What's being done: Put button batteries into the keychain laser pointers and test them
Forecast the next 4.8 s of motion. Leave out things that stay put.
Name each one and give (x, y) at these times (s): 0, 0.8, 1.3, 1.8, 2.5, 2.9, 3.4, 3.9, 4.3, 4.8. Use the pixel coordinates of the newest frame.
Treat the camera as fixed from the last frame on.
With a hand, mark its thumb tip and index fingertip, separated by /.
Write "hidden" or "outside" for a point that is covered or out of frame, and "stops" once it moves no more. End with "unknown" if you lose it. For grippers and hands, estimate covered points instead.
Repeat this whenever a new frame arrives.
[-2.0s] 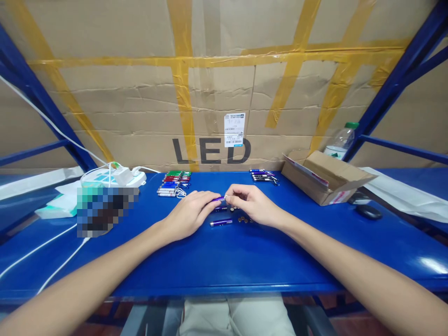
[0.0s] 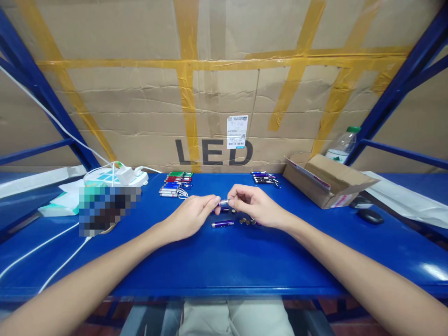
purple laser pointer: (222, 203) (214, 194) (214, 193) (213, 192) (211, 190) (211, 195) (210, 198) (207, 201) (208, 201) (211, 202)
left hand: (220, 198)/(216, 215) (218, 189)/(220, 201) (218, 189)/(219, 200) (218, 189)/(219, 198) (218, 189)/(218, 194) (214, 195)/(218, 193) (212, 197)/(213, 198) (208, 199)/(207, 201) (210, 201)/(210, 200) (210, 201)/(211, 202)
right hand: (226, 202)/(232, 206) (241, 189)/(244, 193) (244, 190)/(245, 194) (245, 192)/(246, 193) (241, 192)/(235, 193) (234, 193)/(227, 193) (238, 197)/(227, 197) (238, 200)/(224, 204) (236, 197)/(229, 197) (235, 199)/(229, 199)

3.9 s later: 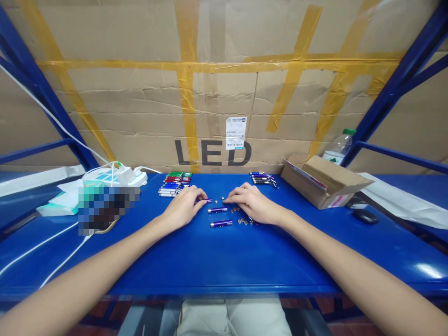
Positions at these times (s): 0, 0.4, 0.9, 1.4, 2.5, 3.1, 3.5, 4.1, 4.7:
purple laser pointer: (206, 201) (207, 201) (210, 202) (211, 202) (210, 202) (210, 203) (210, 203) (211, 203) (216, 202)
right hand: (237, 200)/(222, 204) (235, 197)/(227, 197) (233, 199)/(228, 199) (236, 198)/(232, 199) (234, 200)/(230, 201) (229, 201)/(217, 204) (228, 204)/(221, 205) (232, 202)/(225, 200) (236, 194)/(229, 197)

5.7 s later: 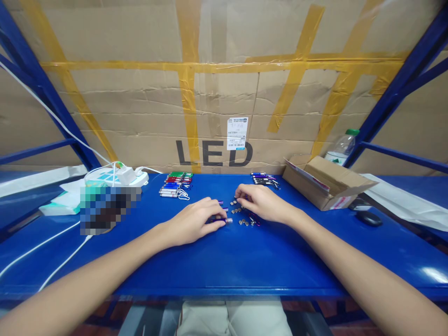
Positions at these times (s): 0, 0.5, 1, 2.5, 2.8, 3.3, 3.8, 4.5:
purple laser pointer: (221, 220) (219, 213) (220, 214) (221, 214) (220, 212) (218, 208) (219, 209) (220, 213)
left hand: (225, 223)/(227, 221) (224, 215)/(224, 211) (226, 219)/(225, 214) (228, 217)/(227, 214) (226, 215)/(228, 212) (224, 212)/(228, 207) (224, 214)/(227, 209) (226, 217)/(228, 213)
right hand: (240, 199)/(238, 201) (245, 227)/(237, 215) (244, 223)/(235, 215) (230, 213)/(224, 202) (229, 212)/(223, 201) (244, 208)/(238, 205) (246, 223)/(241, 219) (235, 208)/(233, 203)

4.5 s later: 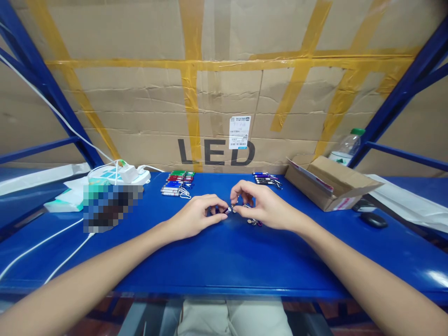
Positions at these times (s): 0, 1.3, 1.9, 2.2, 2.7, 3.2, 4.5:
purple end cap with keychain: (257, 222) (257, 222) (257, 222) (256, 221) (254, 219) (253, 217) (239, 210)
left hand: (227, 216)/(229, 212) (227, 215)/(229, 211) (228, 216)/(230, 212) (228, 217)/(229, 214) (228, 217)/(230, 213) (224, 208)/(225, 204) (226, 212)/(229, 209)
right hand: (237, 207)/(234, 202) (252, 222)/(248, 220) (242, 209)/(241, 208) (232, 210)/(233, 208) (230, 212)/(232, 212) (252, 223)/(253, 222) (233, 205)/(234, 207)

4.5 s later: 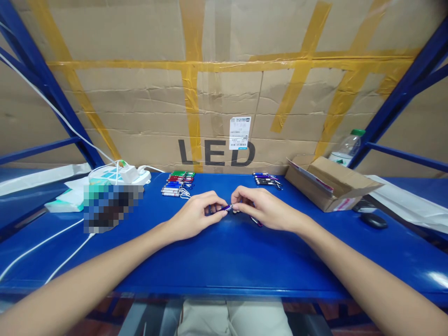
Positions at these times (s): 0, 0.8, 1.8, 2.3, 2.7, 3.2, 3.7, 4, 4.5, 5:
purple end cap with keychain: (239, 210) (232, 209) (230, 206) hidden hidden hidden hidden hidden hidden hidden
left hand: (226, 212)/(229, 210) (224, 212)/(225, 210) (222, 207)/(223, 204) (225, 203)/(225, 210) (225, 206)/(226, 208) (224, 205)/(227, 207) (229, 205)/(225, 217) (228, 206)/(223, 214) (227, 204)/(224, 215) (225, 202)/(223, 212)

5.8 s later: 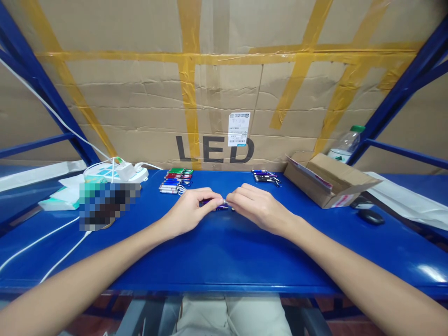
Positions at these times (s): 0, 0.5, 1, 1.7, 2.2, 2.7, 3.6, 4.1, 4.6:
purple end cap with keychain: hidden hidden hidden (228, 202) (229, 200) (229, 202) (247, 215) (234, 202) (230, 200)
right hand: (232, 205)/(229, 207) (231, 206)/(226, 205) (230, 203)/(229, 206) (225, 205)/(229, 206) (227, 199)/(229, 203) (225, 198)/(230, 205) (251, 218)/(253, 220) (237, 202)/(239, 205) (234, 206)/(225, 202)

